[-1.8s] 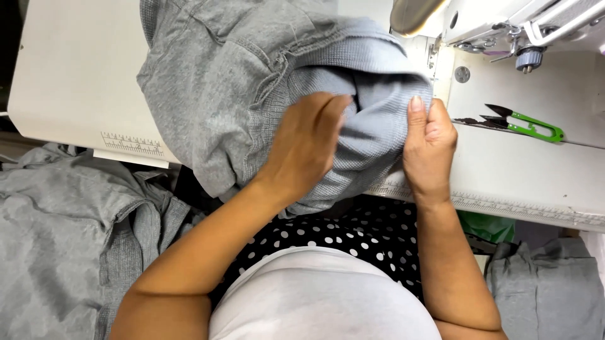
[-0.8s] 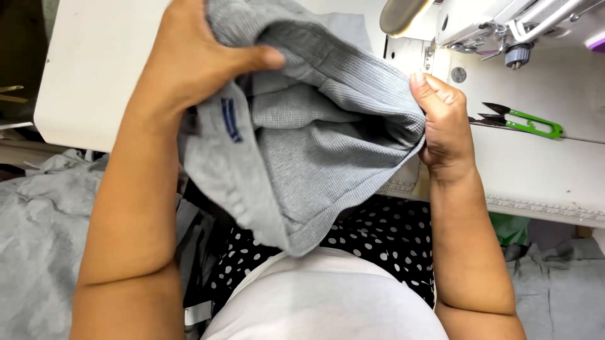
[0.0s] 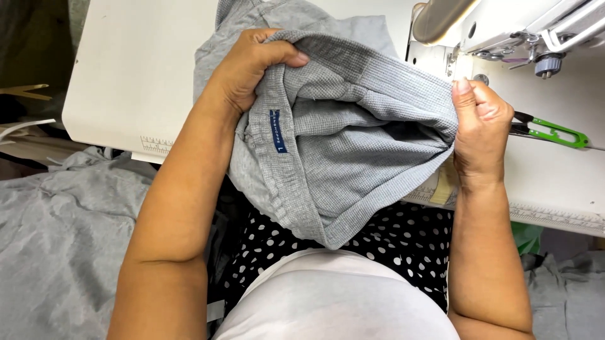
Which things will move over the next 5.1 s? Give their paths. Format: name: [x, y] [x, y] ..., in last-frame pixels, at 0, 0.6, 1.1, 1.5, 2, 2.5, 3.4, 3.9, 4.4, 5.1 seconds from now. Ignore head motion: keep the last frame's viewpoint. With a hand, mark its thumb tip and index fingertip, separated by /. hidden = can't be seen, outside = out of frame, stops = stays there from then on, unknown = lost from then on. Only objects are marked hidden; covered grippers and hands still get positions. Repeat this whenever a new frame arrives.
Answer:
grey shorts with blue label: [321, 127] [347, 127] [340, 162] [318, 122] [321, 118] [321, 119] [326, 113] [326, 112] [323, 114] [329, 103]
left hand: [305, 61]/[305, 51] [379, 63]/[369, 53] unknown
right hand: [461, 80]/[472, 117] [431, 129]/[453, 101] [423, 96]/[412, 87] [422, 98]/[412, 101] [431, 105]/[419, 110] [431, 107]/[422, 115] [436, 91]/[419, 98] [441, 89]/[427, 109] [438, 89]/[418, 91] [447, 84]/[428, 98]

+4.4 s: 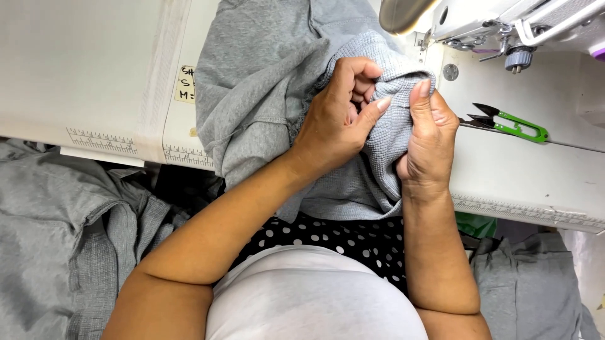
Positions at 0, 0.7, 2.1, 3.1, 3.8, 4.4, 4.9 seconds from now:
grey shorts with blue label: [293, 104] [299, 92] [325, 24] [317, 46] [312, 52] [310, 29] [303, 43]
left hand: [386, 104]/[377, 74] [393, 118]/[381, 74] [402, 53]/[403, 28] [420, 95]/[424, 50] [416, 98]/[418, 54] [97, 115]/[26, 91] [74, 133]/[96, 128]
right hand: [421, 83]/[400, 82] [431, 78]/[410, 93] [450, 39]/[434, 29] [451, 55]/[445, 38] [448, 57]/[439, 39] [427, 17]/[413, 10] [402, 24]/outside

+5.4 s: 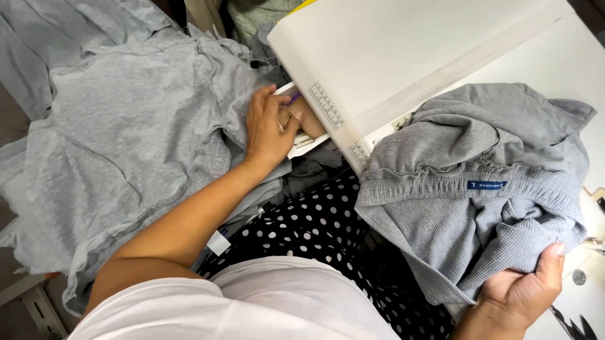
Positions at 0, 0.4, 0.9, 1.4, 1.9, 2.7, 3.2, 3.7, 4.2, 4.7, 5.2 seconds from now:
grey shorts with blue label: [473, 184] [477, 180] [477, 175] [475, 175] [480, 184] [473, 182] [478, 174] [486, 173] [484, 180] [473, 182] [471, 185]
white plastic drawer: [301, 121] [287, 126] [285, 131] stops
tan zip wallet with white paper: [308, 117] [308, 117] [290, 120] [285, 114] [241, 122] [237, 109] [237, 109] [237, 109] [237, 109] [271, 134] [272, 108]
small blue calculator: hidden hidden hidden hidden [303, 115] [321, 115] [312, 117] [482, 62] [498, 63] hidden hidden
left hand: [296, 117]/[287, 101] [265, 138]/[265, 108] [281, 152]/[296, 103] [265, 131]/[296, 113] [228, 148]/[246, 128] [305, 123]/[312, 109] [295, 98]/[294, 108] [450, 71]/[468, 62] [297, 104]/[286, 73] [244, 154]/[280, 116] [261, 125]/[269, 98]
right hand: [561, 242]/[564, 217] [565, 238]/[560, 211] [562, 236]/[559, 211] [559, 233]/[550, 207] [565, 241]/[560, 217] [553, 239]/[554, 219] [562, 229]/[560, 205] [571, 232]/[572, 208] [572, 234]/[568, 213] [560, 238]/[557, 213] [557, 243]/[555, 219]

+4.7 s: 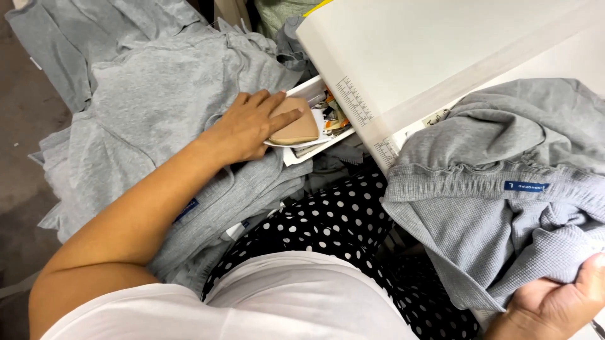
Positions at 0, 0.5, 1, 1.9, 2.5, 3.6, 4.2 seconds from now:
grey shorts with blue label: [503, 184] [501, 187] [497, 192] [499, 195] [505, 214] [526, 212] [521, 211]
white plastic drawer: [314, 123] [314, 123] [314, 123] [310, 127] [314, 129] [437, 149] hidden
tan zip wallet with white paper: [290, 122] [293, 97] [308, 121] [318, 122] [318, 122] hidden hidden
left hand: [265, 146]/[301, 109] [283, 117]/[291, 91] [289, 140]/[322, 127] [281, 135]/[259, 115] [279, 109]/[281, 107] [568, 282]/[572, 250] [598, 269]/[581, 273]
right hand: [603, 248]/[601, 221] [600, 253]/[598, 228] [596, 258]/[595, 231] [595, 264]/[597, 237] [591, 287]/[589, 274] outside outside/[594, 280]

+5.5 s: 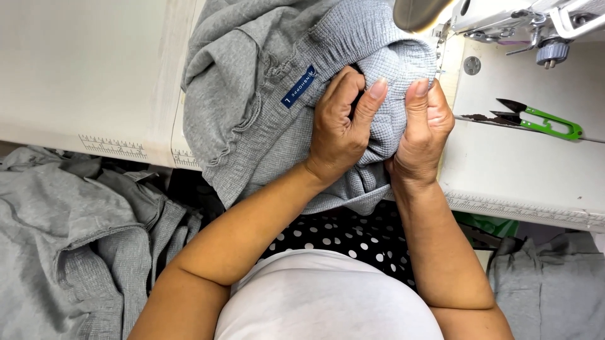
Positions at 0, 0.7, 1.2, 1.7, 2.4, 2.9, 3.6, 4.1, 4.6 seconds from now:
grey shorts with blue label: [298, 90] [298, 93] [297, 92] [300, 82] [325, 90] [346, 96] [332, 88] [327, 86] [180, 52]
left hand: [380, 83]/[368, 103] [372, 84]/[367, 110] [370, 84]/[369, 109] [389, 86]/[398, 90] [401, 110]/[396, 107] [380, 99]/[431, 41] [335, 150]/[337, 148] [310, 104]/[308, 102] [349, 14]/[371, 16]

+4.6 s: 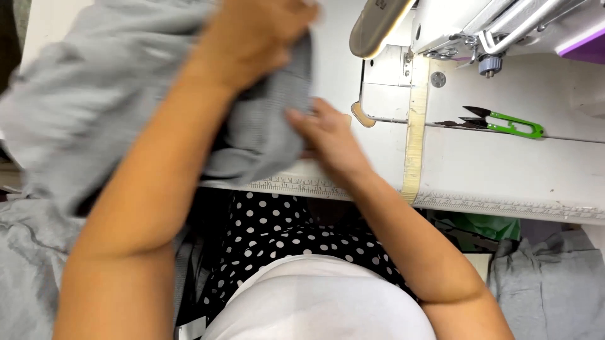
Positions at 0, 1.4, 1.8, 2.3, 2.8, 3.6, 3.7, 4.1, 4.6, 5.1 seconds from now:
grey shorts with blue label: [151, 90] [259, 78] [258, 78] [260, 79] [261, 66] [261, 80] [261, 80] [261, 84] [262, 89] [256, 80]
left hand: [307, 37]/[327, 37] [390, 44]/[389, 34] [363, 66]/[364, 58] [341, 87]/[346, 79] [387, 52]/[398, 38] [373, 114]/[389, 91] [373, 113]/[388, 92] [374, 110]/[389, 87] [389, 196]/[376, 142] [376, 83]/[375, 63]
right hand: [292, 116]/[289, 113] [378, 131]/[390, 108] [380, 131]/[392, 107] [383, 130]/[394, 107] [379, 127]/[392, 105] [380, 135]/[389, 106] [380, 134]/[389, 105] [381, 131]/[392, 103] [417, 116]/[411, 101] [417, 111]/[428, 86]

